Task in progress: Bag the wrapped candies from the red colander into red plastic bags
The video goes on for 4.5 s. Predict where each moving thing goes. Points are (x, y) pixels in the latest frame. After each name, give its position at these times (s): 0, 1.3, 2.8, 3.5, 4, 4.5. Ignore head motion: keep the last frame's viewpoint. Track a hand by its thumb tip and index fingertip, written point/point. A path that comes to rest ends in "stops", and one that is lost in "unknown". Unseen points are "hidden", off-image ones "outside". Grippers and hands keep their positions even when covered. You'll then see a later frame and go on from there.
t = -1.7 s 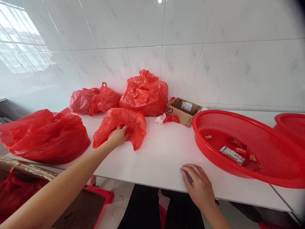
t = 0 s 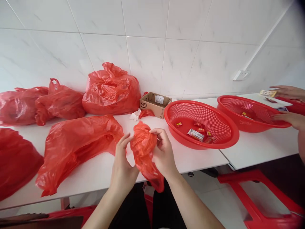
red plastic bag: (145, 153) (139, 161) (149, 160) stops
small red and gold candy: (179, 124) (179, 124) (176, 125) (155, 144) stops
white and yellow candy packet: (196, 135) (196, 135) (196, 135) (196, 135) (184, 117) (147, 156)
left hand: (141, 157)/(132, 140) (117, 152)/(117, 145) (131, 159)/(127, 148) (132, 163)/(127, 149) (131, 162)/(126, 150) (133, 160)/(127, 146)
right hand: (149, 141)/(149, 135) (167, 157)/(158, 156) (180, 127)/(178, 127) (180, 126)/(177, 122) (185, 120)/(176, 115) (151, 147)/(143, 138)

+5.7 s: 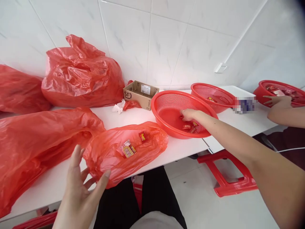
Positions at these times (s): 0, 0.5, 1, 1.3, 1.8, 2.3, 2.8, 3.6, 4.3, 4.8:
red plastic colander: (183, 114) (183, 114) (183, 114) (183, 114) (183, 114) (183, 114) (183, 114) (183, 114) (183, 114) (183, 123)
dark red candy packet: (184, 118) (152, 123) (134, 133) (130, 138) stops
bunch of small red and yellow candies: (190, 125) (190, 125) (190, 125) (190, 125) (178, 118) (143, 135) (136, 141) (138, 143) stops
long red candy packet: (193, 130) (193, 130) (193, 130) (193, 130) (193, 130) hidden hidden (176, 130) (131, 151) (131, 151)
left hand: (109, 167)/(79, 145) (108, 168)/(85, 148) (105, 169)/(87, 152) (102, 170)/(87, 153) (105, 169)/(89, 151) (105, 166)/(88, 150) (103, 171)/(86, 153) (106, 171)/(88, 153) (105, 171)/(88, 151) unknown
right hand: (183, 121)/(181, 117) (155, 119)/(149, 112) (133, 136)/(126, 133) (160, 112)/(157, 110) (180, 123)/(180, 120) (143, 131)/(139, 129) (138, 139)/(134, 129) (174, 136)/(174, 135) (149, 108)/(152, 112) (180, 153)/(170, 143)

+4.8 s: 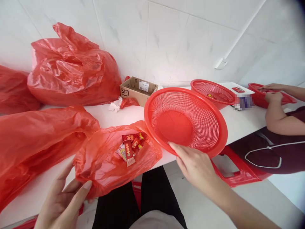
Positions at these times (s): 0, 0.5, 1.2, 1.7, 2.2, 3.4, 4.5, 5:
red plastic bag: (120, 155) (117, 154) (113, 163) (104, 166) (113, 212) (118, 163) (124, 196) (117, 170)
red plastic colander: (185, 123) (187, 117) stops
right hand: (182, 154)/(170, 143) (178, 138)/(170, 129) (161, 145)/(158, 145) (195, 80)/(193, 82) unknown

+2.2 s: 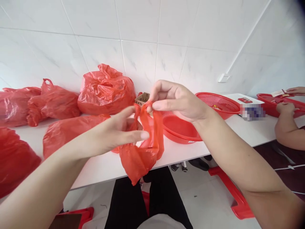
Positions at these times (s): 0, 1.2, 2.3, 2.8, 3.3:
red plastic bag: (141, 149) (138, 143) (141, 165) (137, 148) (138, 166)
left hand: (145, 133)/(147, 118) (132, 116)/(140, 112) (137, 137)/(134, 149) (131, 138)/(121, 143) (133, 142)/(127, 145)
right hand: (153, 104)/(154, 99) (141, 115)/(137, 120) (129, 125)/(134, 128) (143, 139)/(146, 139) (140, 147)/(140, 139)

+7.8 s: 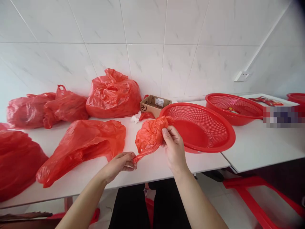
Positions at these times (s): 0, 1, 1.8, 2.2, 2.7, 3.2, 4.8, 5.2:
red plastic bag: (151, 135) (132, 147) (131, 159) (130, 168) (143, 184) (180, 168) (149, 172) (149, 162)
left hand: (137, 153)/(137, 159) (118, 155)/(115, 147) (105, 192)/(102, 206) (126, 160)/(128, 161) (116, 165)/(123, 171) (152, 152)/(157, 142) (134, 158)/(135, 145) (134, 159)/(129, 144)
right hand: (163, 129)/(161, 135) (156, 151)/(152, 148) (156, 147)/(153, 145) (157, 162)/(150, 156) (220, 122)/(216, 113) (213, 109)/(209, 109) (196, 137)/(193, 131) (202, 142)/(195, 137)

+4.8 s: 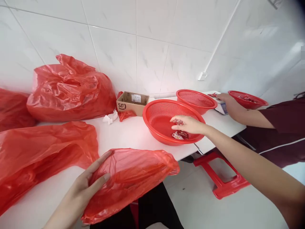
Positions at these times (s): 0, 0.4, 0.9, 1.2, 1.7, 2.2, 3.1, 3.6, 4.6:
red plastic bag: (129, 178) (129, 167) (132, 171) (125, 171) (117, 164) (119, 160) (122, 158) (118, 161) (117, 163)
pair of red and white candy packets: (179, 129) (177, 131) (144, 151) (139, 148) (137, 145) (124, 156) (127, 154) stops
red, orange and white candy packets: hidden hidden (180, 127) (180, 127) (180, 127) (180, 127) (153, 137) (129, 145) (123, 155)
left hand: (109, 168)/(110, 151) (110, 167)/(103, 150) (122, 164)/(115, 144) (109, 173)/(102, 149) (95, 176)/(95, 152) (104, 173)/(99, 152) (102, 191)/(109, 186) (104, 188)/(112, 182) (94, 195)/(92, 176)
right hand: (172, 131)/(170, 126) (177, 134)/(172, 131) (147, 148)/(138, 139) (148, 148)/(137, 145) (144, 149)/(133, 133) (128, 145)/(120, 142) unknown

